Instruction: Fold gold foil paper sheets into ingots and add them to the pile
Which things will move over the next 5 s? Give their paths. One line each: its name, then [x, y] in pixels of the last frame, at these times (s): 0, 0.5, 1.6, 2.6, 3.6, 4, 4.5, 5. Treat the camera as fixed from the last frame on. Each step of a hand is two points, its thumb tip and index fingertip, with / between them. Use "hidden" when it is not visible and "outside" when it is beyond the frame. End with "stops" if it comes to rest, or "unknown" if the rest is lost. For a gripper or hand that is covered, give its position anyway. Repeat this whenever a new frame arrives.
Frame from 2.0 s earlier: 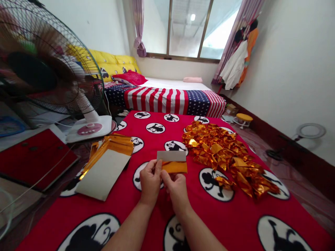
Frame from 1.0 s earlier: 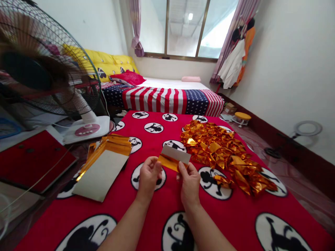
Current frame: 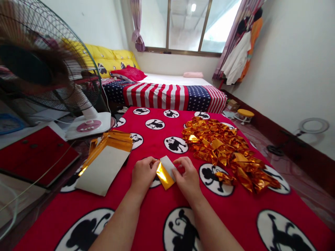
left hand: [158, 161]/[157, 165] [154, 174]/[163, 177] [163, 184]/[165, 184] [162, 178]/[160, 182] [161, 177]/[160, 181] [162, 176]/[160, 181] [162, 176]/[159, 178] [161, 176]/[158, 176]
right hand: [175, 170]/[173, 165] [178, 178]/[168, 176] [173, 180]/[170, 183] [173, 179]/[170, 182] [172, 179]/[170, 181] [171, 179]/[172, 183] [171, 179]/[171, 183] [171, 180]/[165, 177]

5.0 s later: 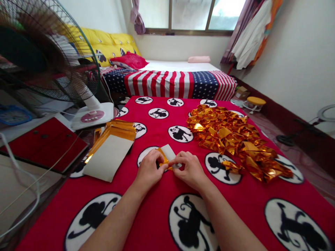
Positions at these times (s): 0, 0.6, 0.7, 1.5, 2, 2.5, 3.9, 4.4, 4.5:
partly folded gold foil paper sheet: [167, 155] [167, 155] [167, 156] [166, 156] [166, 156] [165, 156] [173, 158] stops
left hand: [166, 164]/[163, 164] [166, 164]/[166, 165] [166, 165]/[165, 165] [164, 162]/[167, 164] [164, 162]/[166, 164] [163, 164]/[158, 155] [167, 162]/[167, 162] [169, 169]/[170, 167] [169, 170]/[170, 167]
right hand: [175, 168]/[169, 165] [171, 166]/[169, 165] [168, 166]/[169, 165] [170, 159]/[173, 161] [168, 162]/[173, 159] [171, 159]/[175, 152] [180, 164]/[174, 163] [180, 170]/[173, 167] [181, 170]/[173, 167]

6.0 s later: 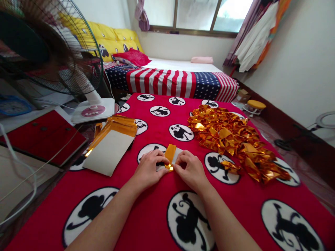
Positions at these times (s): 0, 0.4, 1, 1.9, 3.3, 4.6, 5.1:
right hand: [177, 165]/[177, 168] [176, 165]/[177, 168] [177, 164]/[178, 168] [176, 164]/[178, 168] [172, 161]/[178, 163] [172, 163]/[178, 164] [176, 163]/[179, 161]

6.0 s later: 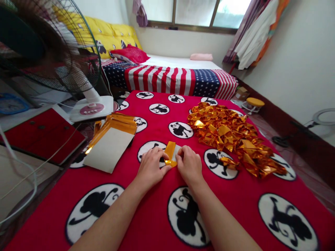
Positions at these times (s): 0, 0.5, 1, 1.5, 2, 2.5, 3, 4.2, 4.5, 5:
partly folded gold foil paper sheet: [172, 153] [173, 153] [173, 154] [174, 150] [170, 152] [162, 158] [161, 157] [163, 156] [163, 156] [168, 152]
left hand: [169, 165]/[168, 160] [169, 165]/[170, 161] [168, 165]/[172, 162] [169, 158]/[170, 153] [161, 148]/[161, 142] [155, 147]/[156, 145] [154, 142]/[156, 143] [157, 159]/[165, 158] [156, 160]/[166, 160] [163, 162]/[166, 163]
right hand: [179, 155]/[180, 155] [182, 149]/[182, 149] [177, 144]/[181, 148] [181, 142]/[180, 147] [179, 147]/[180, 144] [174, 159]/[169, 156] [177, 156]/[170, 156] [171, 164]/[166, 165] [170, 163]/[167, 166] [171, 164]/[169, 164]

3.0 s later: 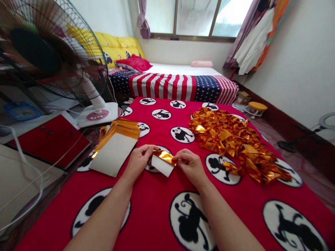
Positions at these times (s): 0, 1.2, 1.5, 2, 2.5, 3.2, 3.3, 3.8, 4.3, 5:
partly folded gold foil paper sheet: [163, 162] [165, 161] [165, 161] [169, 157] stops
left hand: [156, 147]/[158, 148] [160, 163]/[167, 163] [158, 164]/[168, 165] [165, 166]/[168, 168] [164, 166]/[165, 169] [165, 164]/[164, 169] [164, 164]/[164, 169] [165, 165]/[168, 163] [165, 165]/[170, 163] [166, 165]/[171, 164]
right hand: [179, 161]/[172, 161] [173, 168]/[168, 169] [172, 167]/[169, 171] [173, 168]/[171, 169] [174, 163]/[175, 166] [173, 162]/[175, 166] [173, 162]/[175, 166] [173, 162]/[175, 164] [180, 164]/[177, 165] [179, 168]/[175, 161]

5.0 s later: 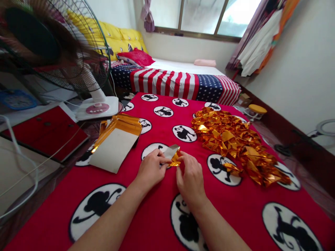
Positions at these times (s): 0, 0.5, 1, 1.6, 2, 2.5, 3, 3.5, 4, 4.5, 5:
partly folded gold foil paper sheet: [172, 155] [169, 158] stops
left hand: [167, 163]/[173, 162] [163, 155]/[167, 149] [154, 163]/[163, 163] [159, 165]/[165, 167] [162, 163]/[165, 165] [164, 161]/[164, 162] [165, 161]/[163, 162] [167, 161]/[171, 160] [165, 161]/[164, 161] [164, 160]/[162, 162] [165, 160]/[167, 161]
right hand: [181, 167]/[177, 160] [177, 163]/[171, 163] [177, 169]/[170, 165] [171, 166]/[168, 165] [171, 166]/[168, 165] [171, 166]/[168, 165] [171, 166]/[168, 165] [171, 166]/[167, 164] [171, 166]/[168, 166] stops

